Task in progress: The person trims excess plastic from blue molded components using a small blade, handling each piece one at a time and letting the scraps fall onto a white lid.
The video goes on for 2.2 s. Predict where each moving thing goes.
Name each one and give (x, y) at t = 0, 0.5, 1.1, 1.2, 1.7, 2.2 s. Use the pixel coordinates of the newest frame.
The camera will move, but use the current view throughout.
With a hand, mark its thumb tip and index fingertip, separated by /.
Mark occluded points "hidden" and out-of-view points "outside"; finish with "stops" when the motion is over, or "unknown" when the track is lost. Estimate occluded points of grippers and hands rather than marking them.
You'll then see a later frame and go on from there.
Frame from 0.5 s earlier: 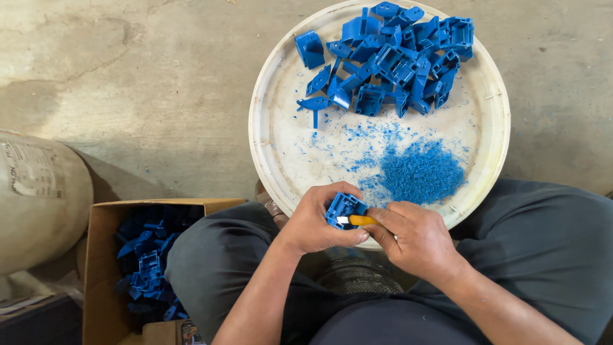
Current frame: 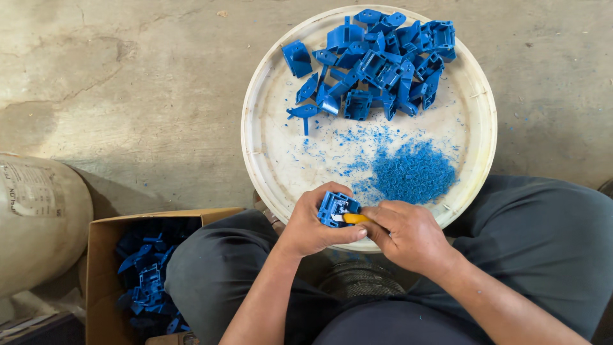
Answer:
small yellow-handled blade: (355, 218) (360, 212) (373, 207) (367, 212) (363, 215) (363, 216)
left hand: (362, 234)/(352, 204) (372, 226)/(354, 199) (372, 228)/(350, 191) (370, 231)/(352, 193) (368, 234)/(354, 200) (368, 232)/(354, 200)
right hand: (364, 227)/(362, 212) (370, 225)/(364, 207) (376, 216)/(373, 210) (375, 220)/(373, 210) (369, 224)/(369, 211) (369, 224)/(367, 210)

